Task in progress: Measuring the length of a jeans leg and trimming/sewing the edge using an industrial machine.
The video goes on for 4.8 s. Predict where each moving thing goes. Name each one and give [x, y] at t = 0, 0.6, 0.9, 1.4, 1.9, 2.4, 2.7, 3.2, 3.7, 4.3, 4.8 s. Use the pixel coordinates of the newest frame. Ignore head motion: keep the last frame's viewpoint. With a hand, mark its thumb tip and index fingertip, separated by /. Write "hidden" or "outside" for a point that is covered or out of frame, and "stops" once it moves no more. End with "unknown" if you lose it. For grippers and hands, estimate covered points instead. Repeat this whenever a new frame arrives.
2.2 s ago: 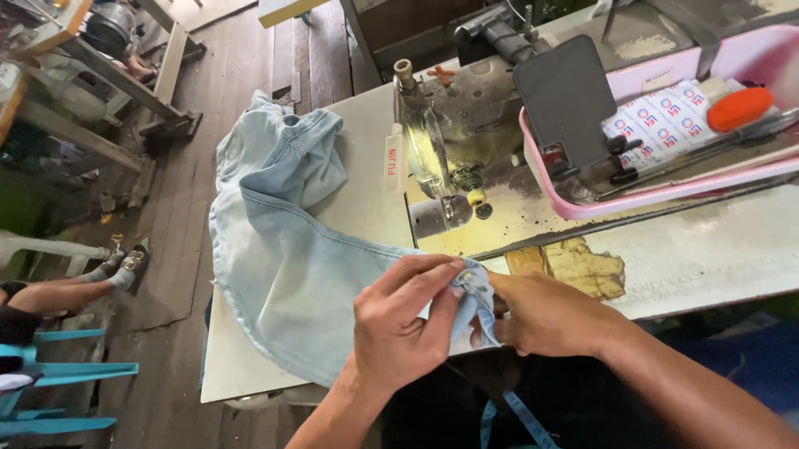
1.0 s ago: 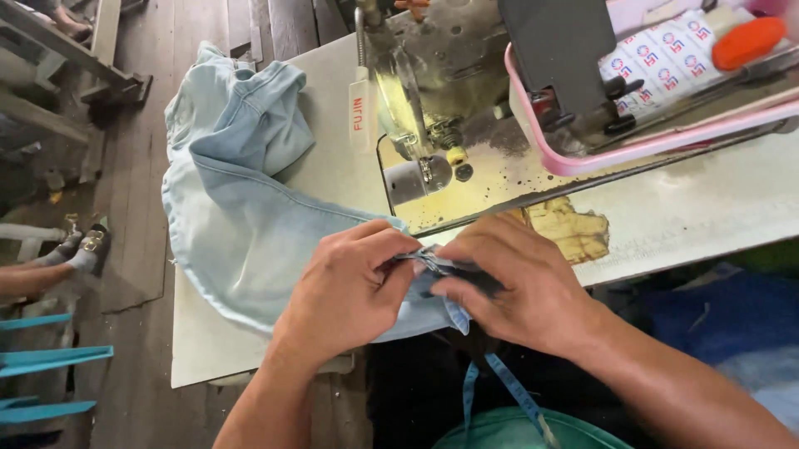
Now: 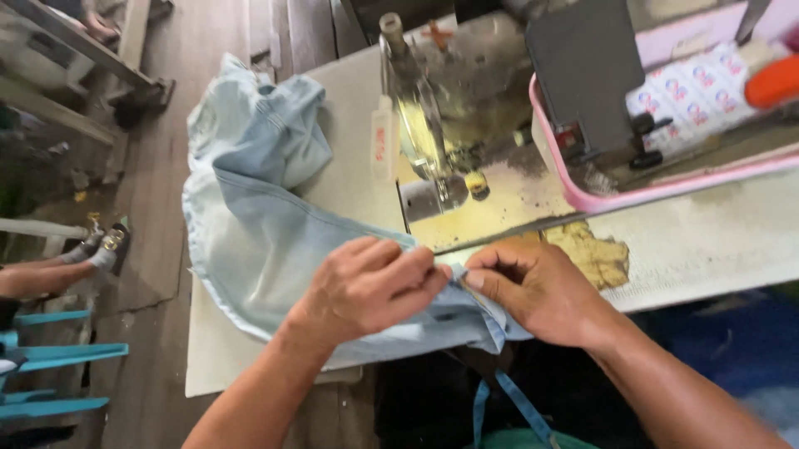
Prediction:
light blue jeans: [265, 224] [247, 232] [245, 231] [233, 234] [244, 228] [244, 228] [243, 228] [262, 225] [265, 220] [261, 228] [259, 242]
left hand: [443, 267]/[439, 278] [420, 274]/[414, 289] [406, 270]/[392, 295] [416, 312]/[425, 293] [434, 333]/[436, 317] [433, 306]/[442, 314] [426, 315]/[443, 323] [428, 315]/[423, 300] [398, 308]/[402, 294] [369, 308]/[383, 328] [388, 327]/[386, 344]
right hand: [465, 272]/[463, 276] [470, 279]/[479, 293] [457, 287]/[466, 296] [438, 306]/[440, 311] [464, 334]/[469, 336] [465, 334]/[466, 333] [466, 336]/[468, 335] [459, 317]/[453, 297] [432, 318]/[435, 322] [428, 340]/[405, 318] [428, 328]/[424, 343]

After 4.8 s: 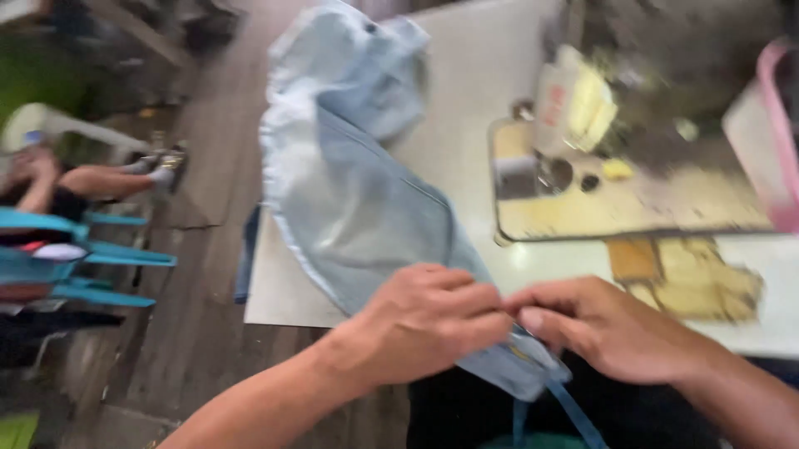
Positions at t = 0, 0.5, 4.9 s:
left hand: [498, 308]/[490, 324] [513, 301]/[508, 311] [478, 271]/[473, 272]
right hand: [520, 315]/[505, 328] [526, 292]/[529, 311] unknown

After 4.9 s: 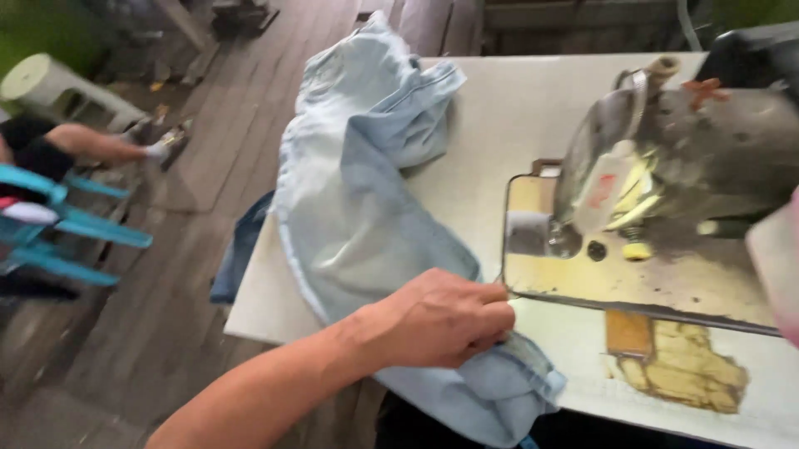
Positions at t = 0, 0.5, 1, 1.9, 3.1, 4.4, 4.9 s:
light blue jeans: [375, 224] [375, 212] [369, 211] [384, 222] [421, 211] stops
left hand: [487, 327]/[484, 327] [504, 318]/[498, 319] [511, 319]/[503, 324] [532, 339]/[515, 341] [517, 362]/[505, 368] [521, 333]/[503, 353] [520, 336]/[538, 338]

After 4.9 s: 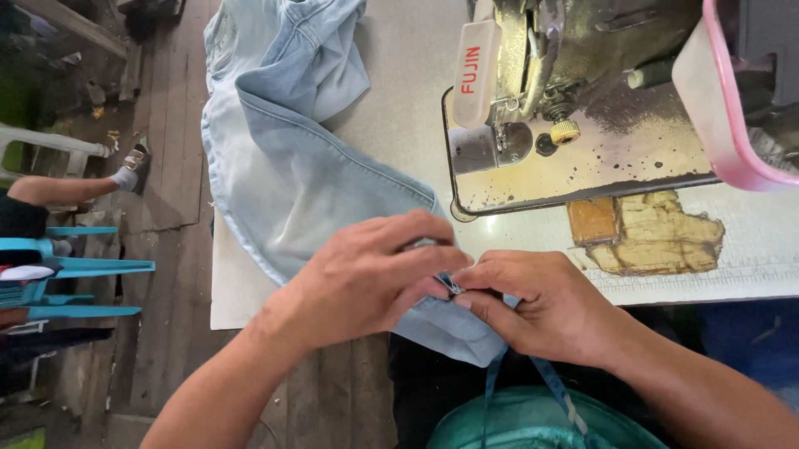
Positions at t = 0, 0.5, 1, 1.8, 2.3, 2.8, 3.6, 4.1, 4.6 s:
light blue jeans: [308, 165] [307, 164] [302, 161] [300, 166] [295, 163] [293, 165] [292, 164] [295, 161] [296, 159]
left hand: [440, 268]/[457, 265] [432, 276]/[428, 284] [424, 274]/[421, 281] [418, 289]/[421, 294] [414, 257]/[423, 261] [423, 271]/[426, 262] [407, 258]/[416, 268] [407, 269]/[410, 282] [414, 268]/[415, 269]
right hand: [459, 299]/[454, 286] [463, 300]/[446, 283] [461, 307]/[470, 310] [451, 295]/[452, 304] [448, 276]/[449, 277] [439, 274]/[449, 280] [437, 270]/[439, 273] [438, 292]/[433, 274] [441, 278]/[437, 276]

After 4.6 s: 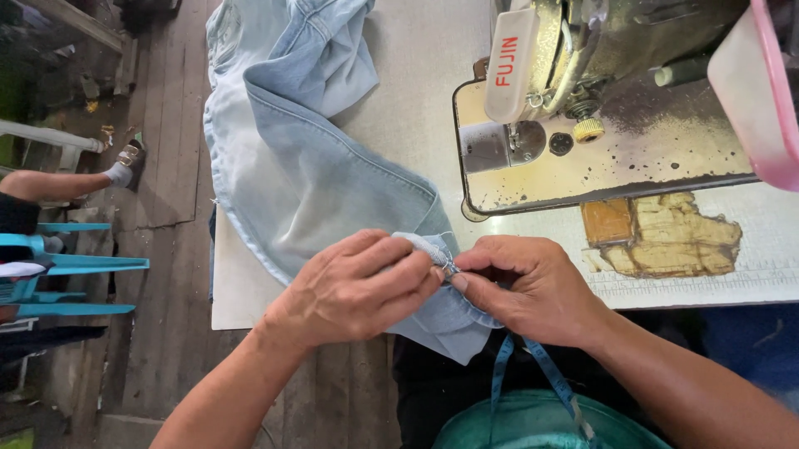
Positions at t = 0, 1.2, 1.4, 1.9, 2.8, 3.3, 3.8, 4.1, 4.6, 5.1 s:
left hand: [434, 270]/[435, 270] [417, 273]/[410, 289] [431, 278]/[401, 285] [411, 278]/[405, 292] [424, 273]/[426, 268] [308, 258]/[334, 276] [492, 193]/[487, 198] [479, 195]/[477, 201] [489, 195]/[480, 200] [492, 194]/[481, 201]
right hand: [457, 280]/[452, 278] [437, 297]/[437, 283] [440, 292]/[438, 284] [437, 296]/[436, 286] [443, 289]/[440, 283] [347, 307]/[362, 314] [526, 205]/[530, 188] [549, 188]/[529, 163] [553, 157]/[596, 171] [566, 155]/[569, 149]

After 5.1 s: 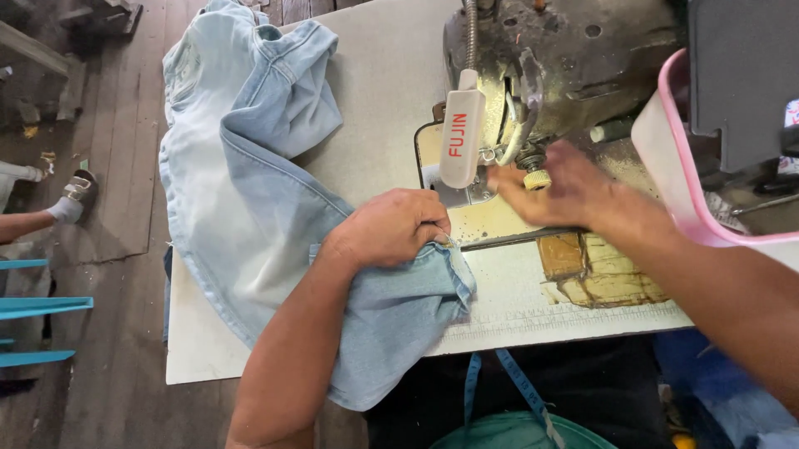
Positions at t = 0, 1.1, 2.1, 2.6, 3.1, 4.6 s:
light blue jeans: [262, 203] [280, 191] [294, 190] [288, 190] [309, 179] [315, 175]
left hand: [449, 231]/[438, 238] [470, 209]/[456, 213] [457, 210]/[458, 212] [442, 229]/[459, 219] [462, 205]/[467, 212] [468, 207]/[477, 203]
right hand: [516, 189]/[519, 183] [498, 243]/[479, 231] [501, 247]/[476, 226] [505, 245]/[476, 223] [504, 247]/[479, 219] [511, 243]/[489, 235]

